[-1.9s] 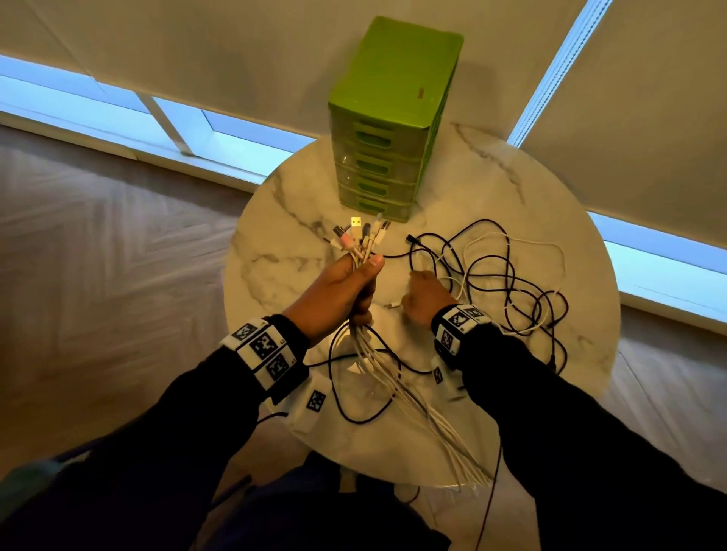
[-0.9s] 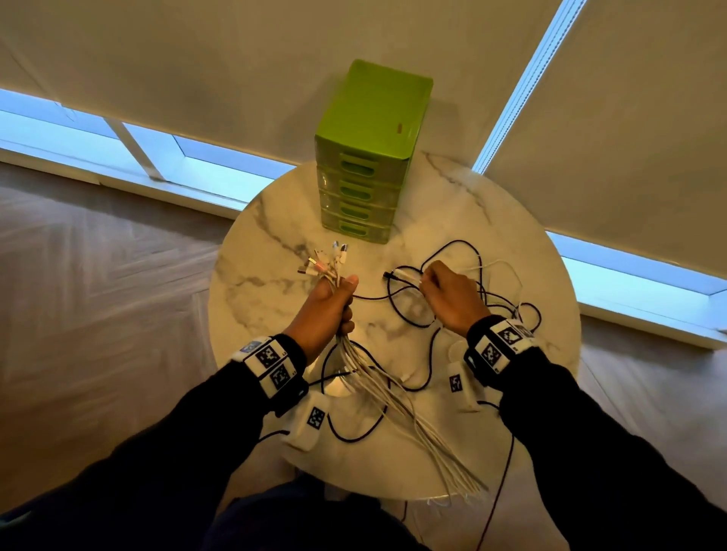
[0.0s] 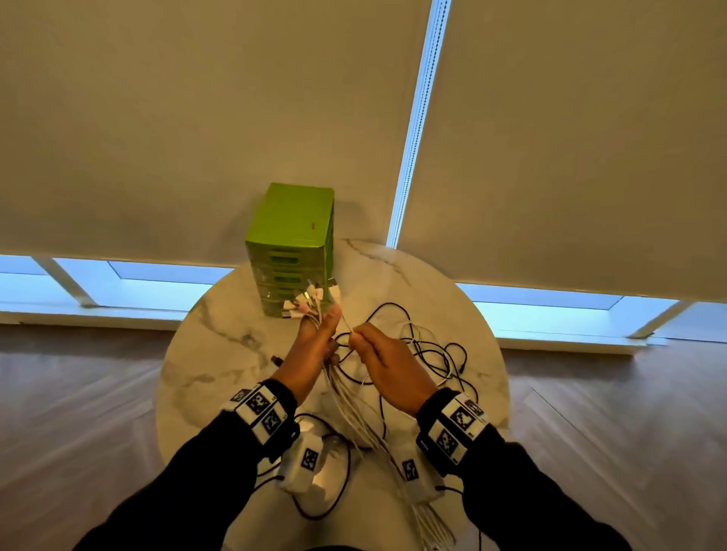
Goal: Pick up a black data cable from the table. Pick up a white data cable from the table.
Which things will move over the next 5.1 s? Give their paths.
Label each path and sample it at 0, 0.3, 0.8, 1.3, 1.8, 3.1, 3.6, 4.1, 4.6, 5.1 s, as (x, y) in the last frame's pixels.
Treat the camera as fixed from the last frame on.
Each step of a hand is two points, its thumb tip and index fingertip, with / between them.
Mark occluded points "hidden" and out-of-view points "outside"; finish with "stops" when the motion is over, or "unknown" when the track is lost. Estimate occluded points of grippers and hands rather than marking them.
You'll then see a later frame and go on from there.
bundle of data cables: (335, 381) (341, 389) (304, 357) (325, 389) (293, 349) (293, 360) (433, 373) (523, 440) (525, 439) (531, 423)
white data cable: (403, 335) (408, 336) (376, 385) (340, 326) (328, 364) (349, 322) (476, 388) (598, 424) (551, 435) (556, 424)
left hand: (340, 308)/(336, 302) (339, 312)/(352, 325) (266, 258)/(282, 288) (316, 302)/(330, 331) (255, 267)/(267, 284) (293, 271)/(297, 283) (457, 304)/(460, 321) (558, 368)/(562, 393) (549, 367)/(552, 394) (550, 355)/(555, 381)
right hand: (353, 338)/(353, 351) (342, 352)/(335, 358) (375, 386)/(389, 416) (337, 327)/(332, 340) (347, 386)/(362, 412) (373, 312)/(360, 306) (506, 394)/(492, 377) (596, 449)/(581, 466) (520, 477)/(522, 437) (545, 429)/(533, 430)

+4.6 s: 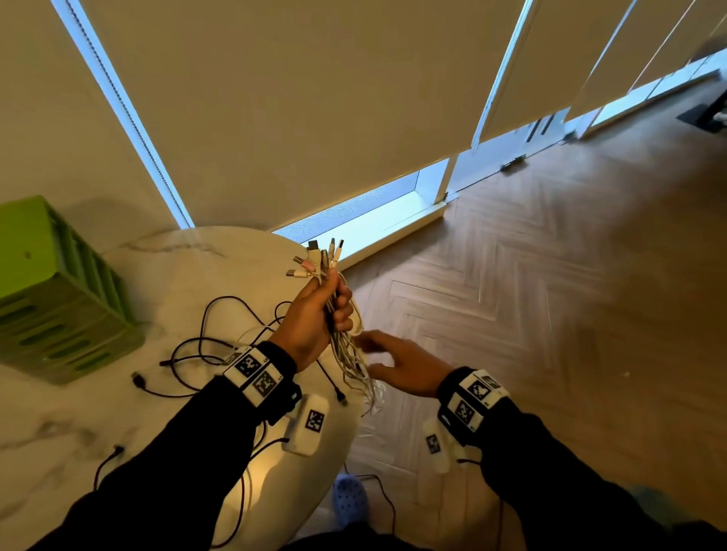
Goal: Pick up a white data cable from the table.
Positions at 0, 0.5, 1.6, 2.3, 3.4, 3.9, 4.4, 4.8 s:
bundle of data cables: (341, 341) (342, 324) (351, 316) (386, 285) (344, 311) (211, 328) (196, 385) (221, 377)
left hand: (333, 271)/(343, 292) (331, 261)/(342, 280) (363, 283)/(349, 304) (398, 339)/(402, 301) (345, 274)/(374, 295) (154, 276)/(161, 301) (135, 301)/(136, 320) (184, 301)/(186, 317)
right hand: (363, 367)/(354, 335) (357, 321)/(352, 327) (346, 344)/(362, 351) (376, 287)/(386, 299) (334, 345)/(342, 355) (300, 335)/(320, 344) (233, 474)/(240, 467) (325, 365)/(309, 372)

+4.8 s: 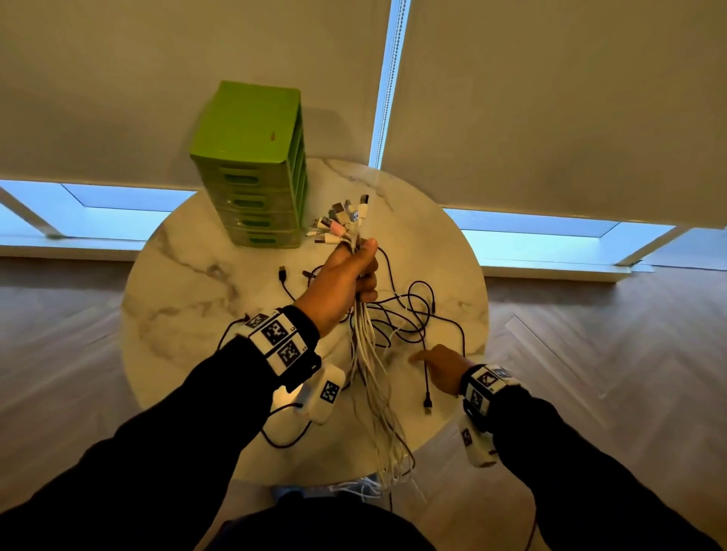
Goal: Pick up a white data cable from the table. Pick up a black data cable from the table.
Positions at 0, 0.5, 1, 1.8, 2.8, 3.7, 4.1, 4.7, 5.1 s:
bundle of data cables: (362, 327) (321, 326) (313, 320) (229, 282) (216, 288) (227, 304) (200, 296) (343, 295) (429, 331)
black data cable: (400, 312) (384, 297) (381, 274) (304, 277) (262, 293) (265, 301) (265, 252) (421, 172) (494, 380)
left hand: (370, 242)/(366, 258) (321, 258)/(308, 263) (312, 236)/(322, 253) (181, 159)/(199, 196) (156, 177)/(178, 206) (214, 209)/(237, 226) (165, 185)/(161, 211) (364, 189)/(376, 214) (469, 244)/(465, 262)
right hand: (431, 365)/(411, 359) (417, 265)/(416, 263) (313, 268)/(309, 270) (340, 288)/(347, 305) (299, 306)/(309, 325) (228, 254)/(224, 260) (350, 268)/(361, 279) (441, 228)/(429, 237) (496, 386)/(542, 328)

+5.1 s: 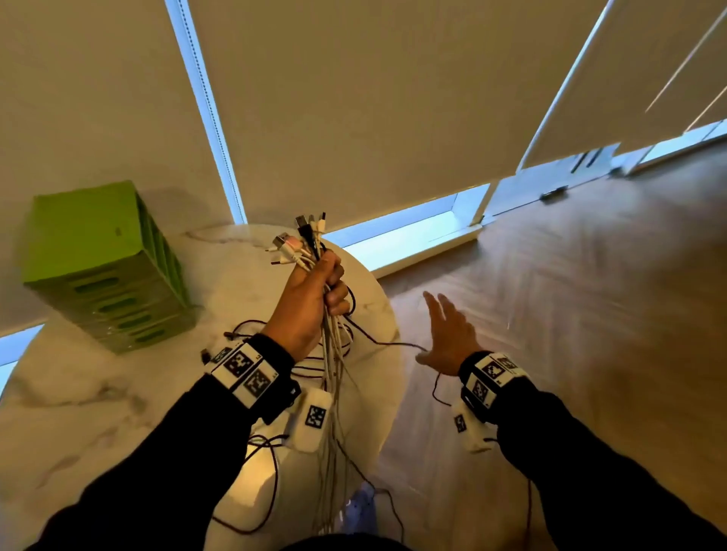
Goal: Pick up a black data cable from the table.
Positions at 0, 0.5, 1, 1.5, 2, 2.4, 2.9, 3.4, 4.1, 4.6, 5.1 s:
bundle of data cables: (332, 335) (349, 344) (329, 335) (350, 320) (405, 304) (483, 288) (453, 299) (306, 339) (176, 426) (157, 445) (152, 451)
black data cable: (381, 342) (392, 333) (396, 349) (383, 379) hidden hidden hidden hidden hidden hidden hidden
black data cable: (248, 329) (248, 329) (248, 329) (248, 329) (248, 329) (248, 329) (248, 329) (248, 329) (248, 329) (248, 329) (97, 366)
left hand: (330, 254)/(332, 269) (351, 260)/(356, 279) (318, 249)/(322, 274) (356, 247)/(361, 285) (420, 262)/(426, 268) (441, 317)/(438, 321) (425, 283)/(437, 283) (288, 269)/(294, 300) (101, 353)/(100, 372) (106, 376)/(103, 395) (105, 390)/(98, 404)
right hand: (413, 355)/(423, 293) (380, 325)/(377, 332) (442, 382)/(444, 360) (337, 326)/(335, 332) (392, 291)/(389, 307) (473, 275)/(488, 294) (434, 276)/(453, 284) (326, 405)/(336, 416) (222, 446)/(252, 432) (232, 389)/(236, 377) (200, 330)/(204, 334)

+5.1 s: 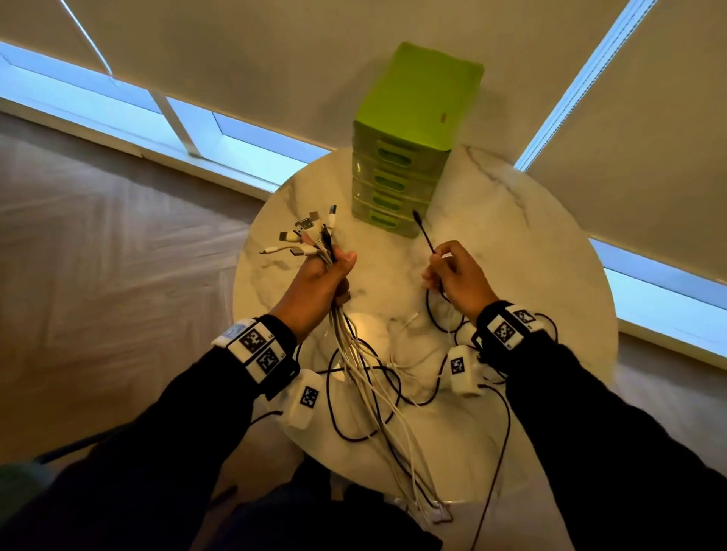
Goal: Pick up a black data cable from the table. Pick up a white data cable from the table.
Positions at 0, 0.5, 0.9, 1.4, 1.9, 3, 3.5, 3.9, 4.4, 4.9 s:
bundle of data cables: (344, 333) (394, 331) (397, 332) (372, 301) (409, 323) (396, 318) (377, 304) (461, 329) (634, 426) (689, 460)
black data cable: (437, 312) (476, 307) (475, 329) (462, 334) (467, 281) (476, 274) (467, 302) (518, 351) (724, 440) outside
left hand: (349, 255)/(341, 265) (423, 240)/(407, 267) (413, 239)/(417, 274) (376, 163)/(372, 207) (447, 216)/(460, 260) (435, 211)/(427, 252) (400, 190)/(392, 220) (538, 239)/(512, 267) outside outside
right hand: (432, 258)/(433, 264) (413, 299)/(411, 298) (434, 320)/(432, 352) (471, 344)/(478, 374) (439, 269)/(422, 266) (476, 240)/(466, 275) (471, 311)/(473, 334) (529, 339)/(529, 292) (720, 418)/(696, 416) (684, 500)/outside

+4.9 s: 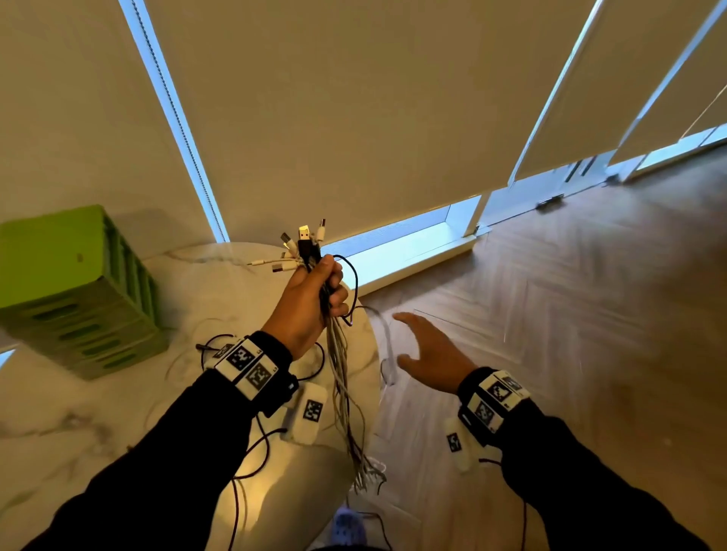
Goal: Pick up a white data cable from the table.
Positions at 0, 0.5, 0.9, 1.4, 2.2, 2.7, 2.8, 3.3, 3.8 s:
bundle of data cables: (335, 341) (333, 328) (364, 327) (389, 327) (449, 311) (487, 311) (477, 326) (381, 324) (252, 324)
black data cable: (369, 309) (391, 293) (418, 351) (389, 381) hidden hidden hidden (398, 409) hidden
left hand: (328, 259)/(335, 272) (316, 245)/(323, 267) (365, 258)/(381, 280) (420, 284)/(411, 296) (440, 352)/(427, 345) (485, 375)/(470, 340) (453, 327)/(456, 313) (381, 265)/(412, 296) (204, 261)/(212, 281)
right hand: (394, 355)/(396, 314) (396, 302)/(390, 313) (395, 373)/(403, 326) (382, 314)/(374, 321) (444, 290)/(451, 308) (476, 276)/(490, 284) (463, 288)/(472, 296) (363, 358)/(376, 367) (306, 345)/(316, 349)

